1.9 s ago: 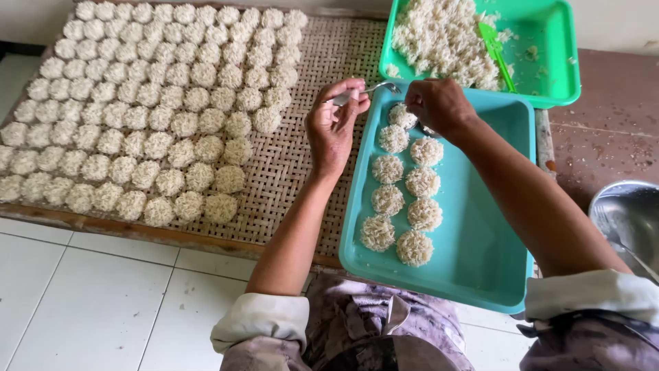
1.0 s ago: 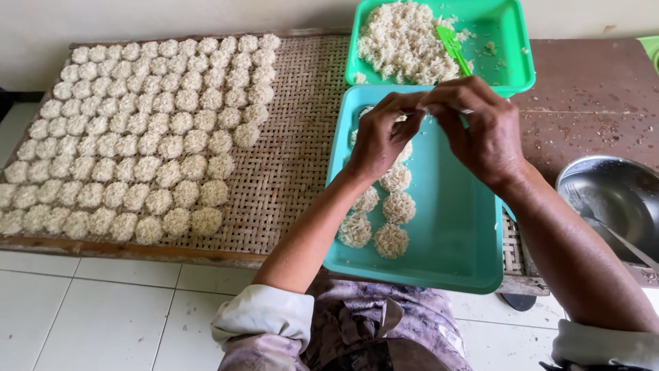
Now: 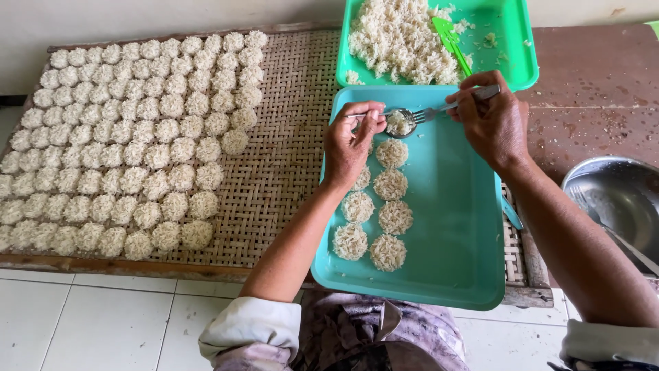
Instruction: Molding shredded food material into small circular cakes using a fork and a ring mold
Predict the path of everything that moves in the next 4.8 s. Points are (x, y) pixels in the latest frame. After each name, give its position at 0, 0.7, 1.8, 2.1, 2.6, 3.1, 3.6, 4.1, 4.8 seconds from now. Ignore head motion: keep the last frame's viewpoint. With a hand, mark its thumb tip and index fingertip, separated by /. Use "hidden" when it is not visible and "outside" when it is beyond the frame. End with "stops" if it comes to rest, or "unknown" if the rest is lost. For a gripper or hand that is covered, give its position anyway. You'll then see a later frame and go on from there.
metal fork: (375, 114) (363, 107) (361, 105) (349, 97) (360, 109) (365, 124) (368, 124) (368, 121) (365, 117)
metal fork: (453, 105) (453, 103) (431, 102) (425, 106) (449, 105) (453, 105) (450, 116) (448, 116) (445, 116)
left hand: (375, 114)/(378, 107) (356, 110)/(359, 102) (354, 104)/(357, 97) (337, 99)/(342, 91) (350, 108)/(355, 100) (360, 124)/(364, 118) (366, 123)/(367, 116) (361, 121)/(364, 113) (362, 110)/(364, 107)
right hand: (466, 95)/(467, 87) (471, 97)/(471, 85) (443, 91)/(442, 84) (435, 98)/(433, 90) (463, 93)/(462, 90) (474, 99)/(469, 93) (464, 110)/(462, 104) (464, 112)/(459, 106) (458, 108)/(457, 103)

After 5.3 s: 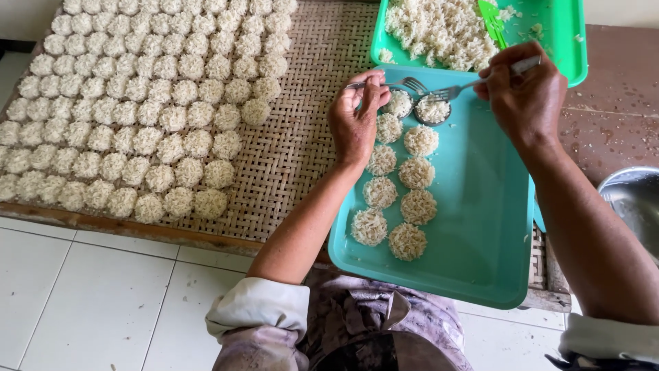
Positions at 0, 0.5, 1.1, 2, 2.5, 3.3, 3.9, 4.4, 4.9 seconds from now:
metal fork: (386, 85) (388, 88) (404, 85) (403, 93) (402, 94) (404, 95) (407, 100) (408, 99) (392, 88)
metal fork: (482, 80) (489, 72) (494, 87) (502, 90) (529, 68) (538, 34) (494, 91) (502, 87) (489, 88)
left hand: (377, 84)/(380, 76) (380, 86)/(382, 81) (400, 82)/(402, 77) (401, 89)/(403, 83) (403, 92)/(404, 85) (394, 94)/(397, 87) (402, 97)/(404, 93) (401, 98)/(404, 94) (380, 89)/(384, 85)
right hand: (497, 72)/(498, 66) (507, 63)/(508, 58) (515, 80)/(513, 75) (522, 88)/(519, 79) (549, 46)/(542, 55) (564, 30)/(575, 22) (505, 83)/(506, 79) (519, 75)/(521, 70) (510, 80)/(507, 72)

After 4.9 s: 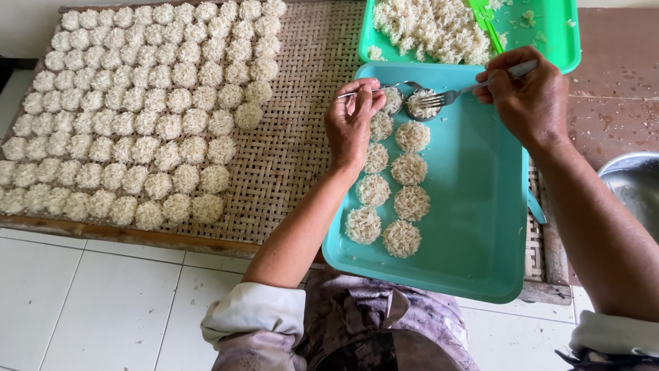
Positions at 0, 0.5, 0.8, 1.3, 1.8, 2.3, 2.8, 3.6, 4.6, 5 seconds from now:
metal fork: (381, 89) (372, 94) (376, 90) (372, 91) (373, 89) (375, 92) (374, 88) (355, 101) (353, 90) (350, 91)
metal fork: (478, 86) (488, 91) (470, 89) (467, 95) (458, 82) (463, 72) (483, 87) (442, 82) (458, 75) (455, 77)
left hand: (369, 89)/(373, 85) (363, 92)/(367, 89) (363, 91)/(367, 87) (360, 90)/(365, 85) (360, 89)/(366, 85) (365, 92)/(368, 88) (364, 88)/(367, 82) (346, 100)/(348, 94) (339, 92)/(343, 87) (338, 92)/(342, 87)
right hand: (497, 77)/(494, 70) (506, 85)/(507, 80) (490, 86)/(484, 79) (486, 89)/(479, 86) (475, 75)/(469, 69) (481, 66)/(475, 60) (505, 81)/(498, 78) (459, 76)/(459, 69) (476, 62)/(485, 53) (473, 66)/(478, 54)

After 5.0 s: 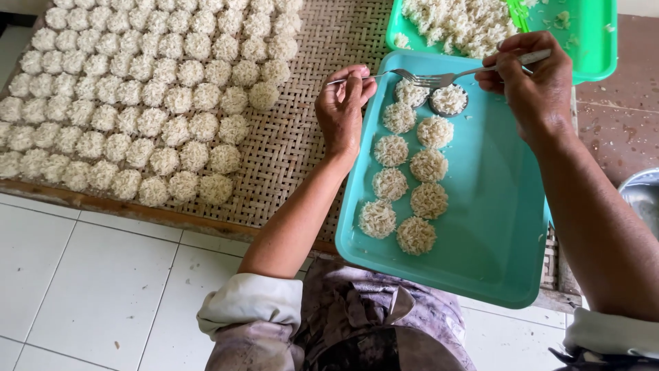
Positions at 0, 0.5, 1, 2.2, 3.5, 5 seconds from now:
metal fork: (371, 76) (367, 75) (366, 83) (385, 87) (370, 80) (365, 83)
metal fork: (482, 69) (454, 79) (476, 71) (477, 61) (480, 70) (450, 72)
left hand: (358, 76)/(362, 72) (351, 76)/(354, 71) (352, 82)/(356, 77) (378, 91)/(382, 84) (361, 78)/(367, 73) (360, 83)/(363, 77)
right hand: (502, 59)/(510, 47) (471, 72)/(471, 65) (495, 64)/(502, 53) (493, 44)/(504, 43) (499, 54)/(499, 51) (468, 64)/(463, 61)

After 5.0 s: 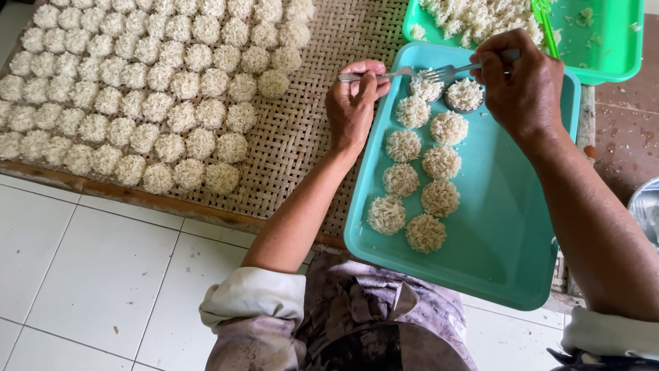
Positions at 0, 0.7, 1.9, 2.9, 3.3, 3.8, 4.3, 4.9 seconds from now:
metal fork: (379, 75) (377, 65) (425, 57) (409, 109) (358, 89) (341, 87) (326, 84) (325, 86)
metal fork: (470, 67) (478, 73) hidden (442, 140) (396, 107) (377, 98) (364, 91) (360, 94)
left hand: (374, 75)/(377, 68) (368, 65)/(371, 58) (458, 93)/(457, 67) (418, 121)/(420, 126) (371, 97)/(377, 98) (353, 92)/(361, 92) (333, 87)/(345, 84) (337, 89)/(347, 86)
right hand: (489, 59)/(484, 56) (495, 67)/(493, 60) (450, 90)/(448, 72) (499, 106)/(495, 92) (497, 110)/(487, 111) (472, 118)/(476, 115) (465, 93)/(464, 94) (455, 104)/(433, 97)

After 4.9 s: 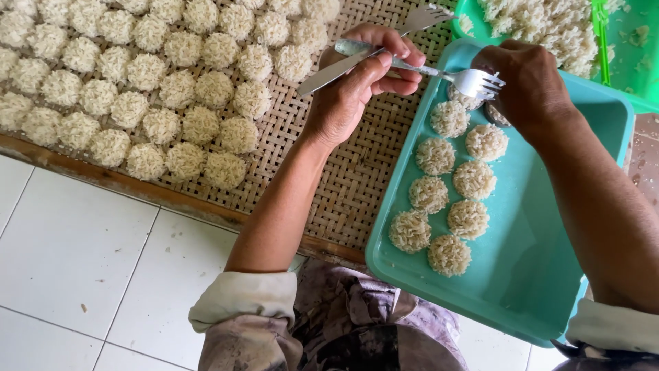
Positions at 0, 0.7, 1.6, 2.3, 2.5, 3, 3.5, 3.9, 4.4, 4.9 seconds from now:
metal fork: (375, 50) (375, 55) (375, 63) (435, 174) (434, 174) (430, 184) (430, 188) (430, 184) (425, 181) (404, 164)
metal fork: (420, 69) (419, 74) (419, 79) (481, 176) (478, 179) (470, 188) (471, 193) (471, 189) (468, 186) (449, 166)
dark metal ring mold: (466, 93) hidden hidden (504, 259) (501, 265) (487, 271) (489, 273) (499, 271) (511, 279) (511, 279)
left hand: (391, 58)/(403, 54) (390, 65)/(403, 61) (391, 70)/(402, 65) (454, 176)/(462, 166) (451, 181)/(457, 172) (447, 188)/(452, 181) (446, 193)/(454, 187) (445, 190)/(455, 183) (441, 187)/(449, 180) (422, 170)/(429, 160)
right hand: (496, 80)/(474, 68) (479, 103)/(455, 75) (479, 90)/(463, 77) (512, 243)/(507, 236) (517, 254)/(504, 240) (512, 296)/(507, 290) (527, 270)/(524, 260) (518, 258)/(524, 257) (492, 219)/(486, 218) (553, 128)/(534, 119)

